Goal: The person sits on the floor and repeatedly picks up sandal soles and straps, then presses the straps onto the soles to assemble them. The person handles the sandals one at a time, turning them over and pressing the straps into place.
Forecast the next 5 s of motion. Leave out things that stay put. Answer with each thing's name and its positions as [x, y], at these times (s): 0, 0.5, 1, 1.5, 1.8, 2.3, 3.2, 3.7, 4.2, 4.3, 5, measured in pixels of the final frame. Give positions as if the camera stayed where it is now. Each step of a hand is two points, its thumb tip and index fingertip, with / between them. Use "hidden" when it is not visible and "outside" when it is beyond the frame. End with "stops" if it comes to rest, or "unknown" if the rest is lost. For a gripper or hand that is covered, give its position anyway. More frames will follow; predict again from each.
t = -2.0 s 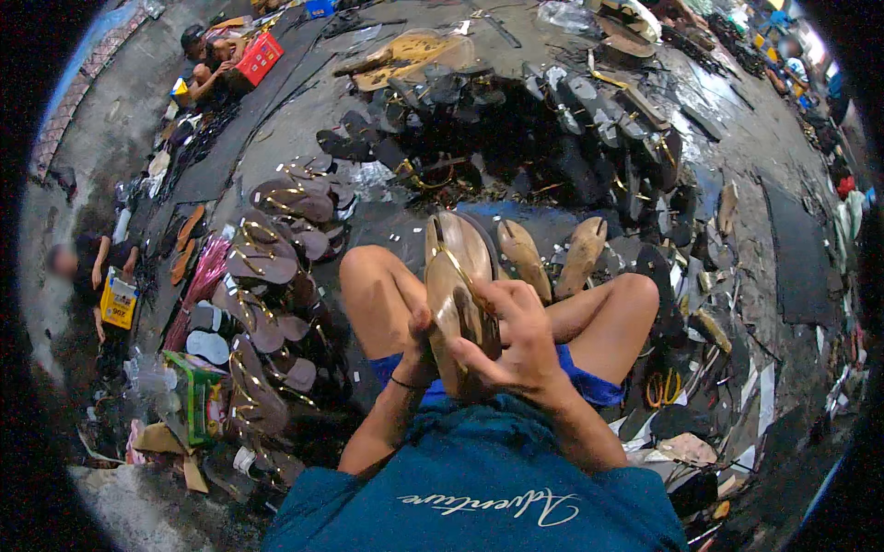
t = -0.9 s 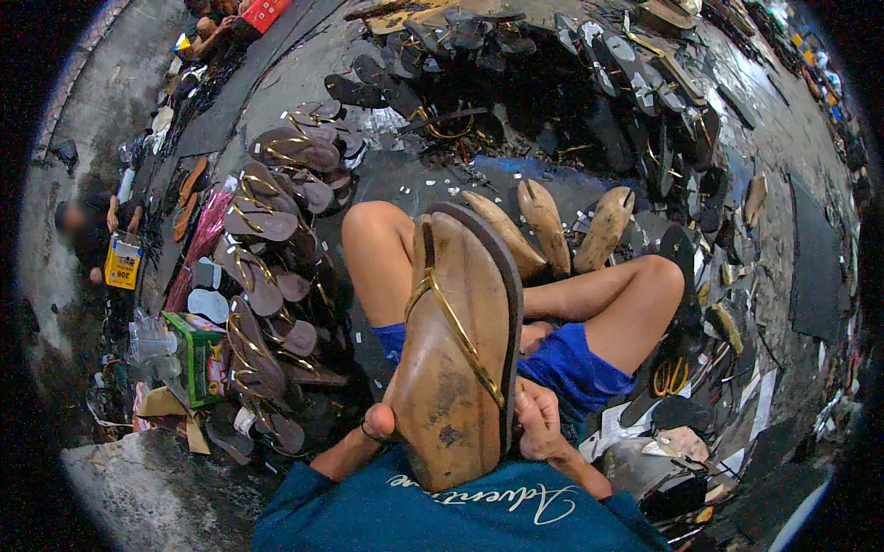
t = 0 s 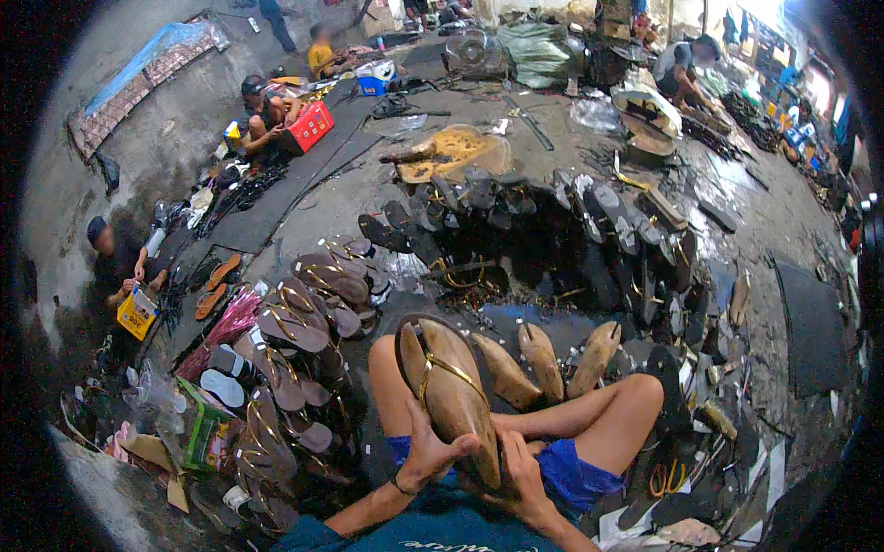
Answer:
brown sandal with gold straps: [439, 393] [518, 427] [521, 444] [523, 437] [527, 417] [503, 436] [495, 358] [483, 341] [524, 389] [526, 380] [465, 338]
wooden shoe last: [459, 397] [527, 445] [537, 459] [540, 453] [560, 429] [518, 459] [511, 372] [571, 357] stops
left hand: [479, 440]/[427, 383] [481, 430]/[482, 410] [484, 483]/[497, 478] [474, 483]/[490, 487] [465, 453]/[470, 440] [464, 477]/[464, 446] [457, 321]/[510, 323] [444, 296]/[500, 299] [514, 361]/[535, 366] [522, 405]/[535, 399] [481, 382]/[478, 372]
right hand: [469, 492]/[498, 422] [509, 478]/[502, 425] [549, 444]/[545, 395] [529, 450]/[531, 404] [538, 471]/[547, 416] [473, 472]/[501, 441] [508, 422]/[540, 383] [567, 387]/[585, 368] [527, 334]/[532, 322] [531, 331]/[536, 319] [499, 384]/[495, 376]

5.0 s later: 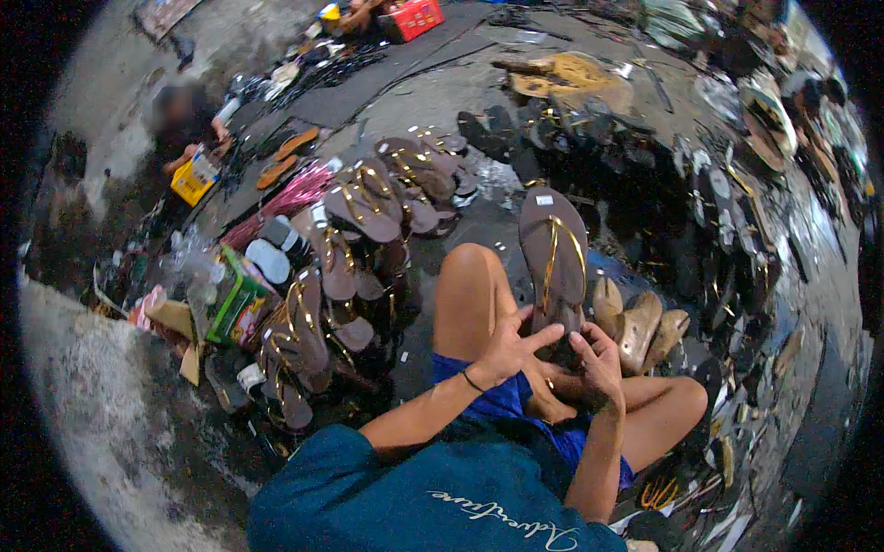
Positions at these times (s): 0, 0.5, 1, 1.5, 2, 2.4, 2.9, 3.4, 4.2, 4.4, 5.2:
brown sandal with gold straps: [555, 273] [347, 232] stops
brown sandal with gold straps: [573, 210] [573, 210] [557, 196] [598, 370] [526, 445] [511, 459] [530, 383] [528, 373] [526, 371] [530, 360] [502, 359]
wooden shoe last: [605, 305] [605, 305] [605, 305] [605, 305] [605, 305] [605, 305] [575, 304] [599, 314] stops
wooden shoe last: [608, 309] [608, 309] [608, 309] [608, 309] [608, 309] [608, 309] [608, 309] [620, 317] stops
wooden shoe last: [666, 339] [666, 339] [666, 339] [666, 339] [666, 339] [666, 339] [666, 339] [666, 339] [658, 326] [656, 325] [521, 357]
left hand: [559, 327]/[558, 315] [365, 227]/[331, 218] [527, 217]/[522, 205] [544, 383]/[560, 354] [514, 460]/[545, 426] [500, 473]/[518, 448] [521, 404]/[540, 382] [531, 384]/[543, 366] [531, 376]/[541, 360] [527, 359]/[534, 343] [473, 339]/[516, 344]
right hand: [572, 335]/[570, 324] [580, 333]/[577, 325] [601, 393]/[601, 386] [637, 372]/[633, 368] [541, 467]/[554, 436] [528, 478]/[536, 457] [555, 334]/[582, 305] [592, 326]/[620, 315] [641, 334]/[668, 329] [633, 341]/[662, 334] [508, 405]/[545, 375]

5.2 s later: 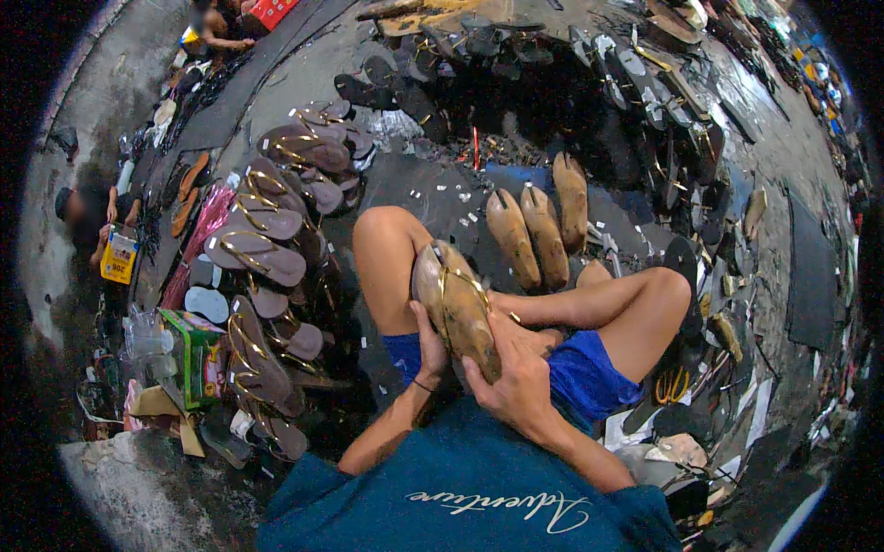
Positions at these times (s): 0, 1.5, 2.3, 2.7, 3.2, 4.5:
brown sandal with gold straps: [447, 315] [505, 333] [459, 262] [531, 315] [534, 365] [507, 307]
wooden shoe last: [459, 312] [504, 353] [499, 286] [560, 336] [577, 386] [527, 343]
left hand: [411, 304]/[460, 290] [456, 432]/[482, 312] [528, 367]/[463, 259] [552, 391]/[525, 298] [490, 408]/[479, 428] [464, 371]/[469, 343]
right hand: [472, 362]/[497, 317] [536, 374]/[508, 357] [518, 384]/[538, 316] [576, 422]/[536, 325] [599, 442]/[553, 381] [485, 383]/[542, 311]

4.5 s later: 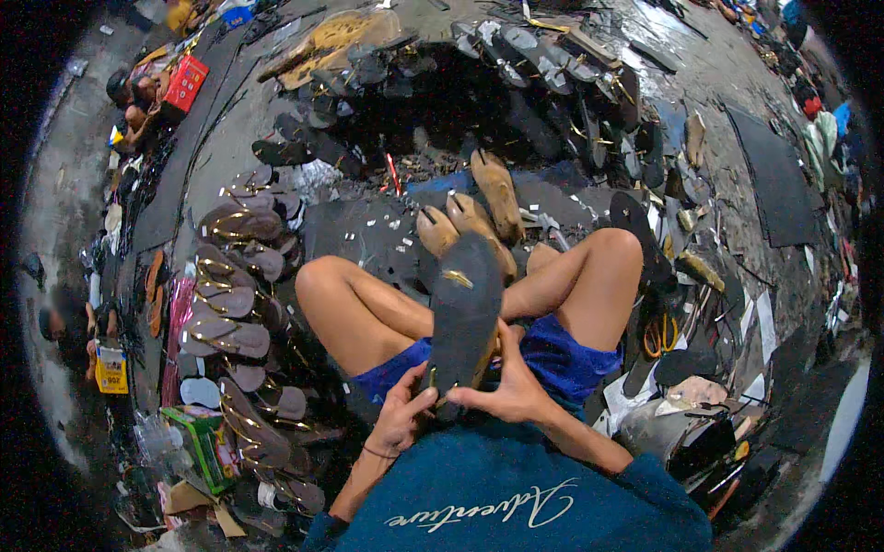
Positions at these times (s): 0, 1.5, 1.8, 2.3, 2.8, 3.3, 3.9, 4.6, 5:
brown sandal with gold straps: [463, 317] [246, 388] stops
brown sandal with gold straps: hidden [536, 66] [528, 59] [425, 356] [445, 396] [432, 340] [377, 293] [397, 332] [380, 314]
wooden shoe last: [486, 348] [546, 197] [546, 197] [546, 197] [546, 197] [560, 209] [459, 346] [409, 343] [388, 311]
left hand: [436, 391]/[435, 363] [226, 383]/[204, 376] [244, 366]/[218, 356] [412, 370]/[411, 330] [431, 405]/[430, 381] [439, 352]/[442, 328] [364, 284]/[395, 274] [350, 335]/[399, 302] [349, 312]/[386, 285]
right hand: [453, 398]/[490, 313] [522, 133]/[533, 106] [561, 96]/[564, 84] [477, 362]/[466, 324] [478, 400]/[461, 379] [526, 207]/[574, 200] [511, 368]/[507, 330] [435, 388]/[442, 334] [411, 352]/[417, 307]

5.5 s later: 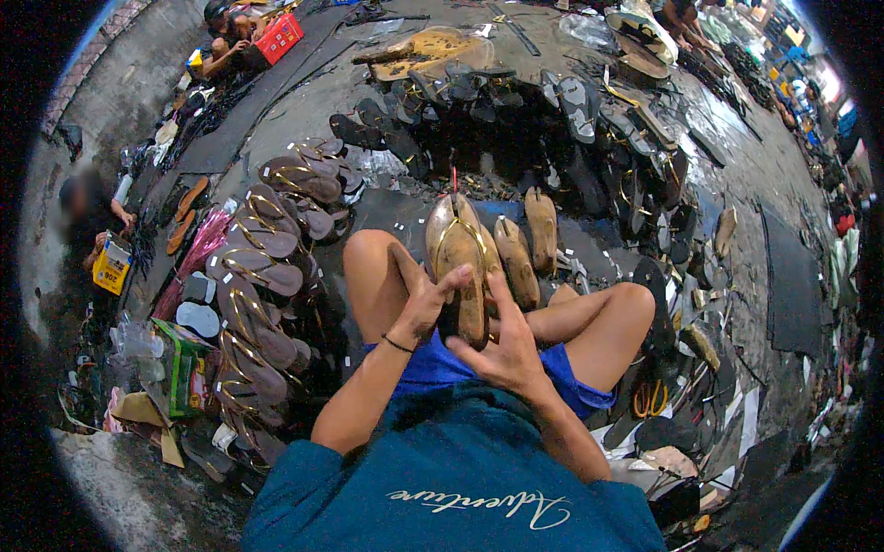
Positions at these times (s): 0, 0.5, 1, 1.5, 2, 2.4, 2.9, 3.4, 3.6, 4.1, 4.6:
brown sandal with gold straps: [459, 273] [476, 317] [469, 333] [463, 277] [532, 358] [520, 361] [536, 353] [472, 308] [461, 336] [466, 315] [439, 222]
wooden shoe last: [460, 273] [467, 328] [448, 350] [482, 283] [550, 376] [545, 381] [558, 376] [496, 335] [495, 336] [492, 340] [522, 295]
left hand: [463, 271]/[455, 260] [436, 352]/[457, 306] [384, 431]/[441, 322] [516, 358]/[436, 253] [495, 372]/[494, 382] [471, 400]/[479, 411] [475, 404]/[476, 397] [430, 366]/[436, 338] [430, 385]/[431, 347] [440, 380]/[440, 335] [409, 187]/[459, 190]
right hand: [456, 344]/[502, 279] [501, 359]/[484, 348] [499, 407]/[478, 417] [473, 403]/[502, 329] [584, 408]/[541, 356] [579, 420]/[546, 366] [568, 442]/[552, 366] [474, 374]/[505, 315] [440, 385]/[470, 337] [467, 381]/[502, 327] [549, 324]/[555, 300]

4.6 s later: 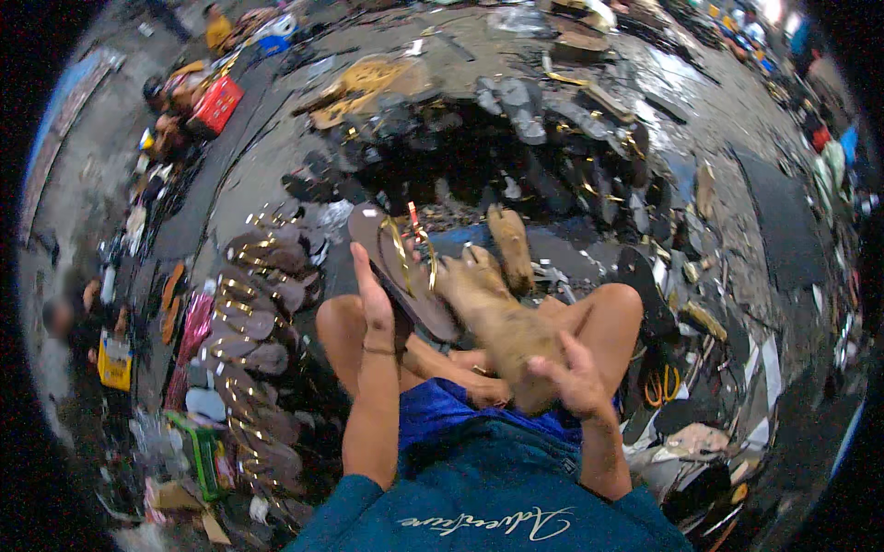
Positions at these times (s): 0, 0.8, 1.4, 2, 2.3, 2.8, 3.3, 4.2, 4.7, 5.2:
brown sandal with gold straps: [403, 273] [458, 400] [456, 403] [226, 316] [235, 294] stops
brown sandal with gold straps: hidden hidden hidden hidden [450, 120] [450, 120] [436, 107] [439, 325] [477, 425] [475, 445]
wooden shoe last: [475, 292] [475, 292] [475, 292] [475, 292] [461, 288] [437, 297] stops
wooden shoe last: [483, 269] [483, 269] [483, 269] [483, 269] [483, 269] [471, 290] stops
wooden shoe last: [500, 331] [544, 280] [544, 280] [544, 280] [561, 277] [527, 280] stops
left hand: [360, 252]/[414, 239] [427, 406]/[431, 363] [429, 418]/[428, 384] [235, 283]/[212, 288] [482, 282]/[440, 252] [476, 302]/[450, 280] [361, 174]/[333, 181] [441, 336]/[432, 307] [454, 433]/[459, 406] [451, 456]/[460, 435]
right hand: [532, 357]/[537, 327] [485, 385]/[466, 362] [481, 407]/[456, 384] [537, 265]/[553, 246] [552, 275]/[582, 261] [521, 298]/[538, 270] [441, 134]/[433, 115] [459, 339]/[462, 319] [513, 433]/[487, 397] [497, 454]/[477, 432]

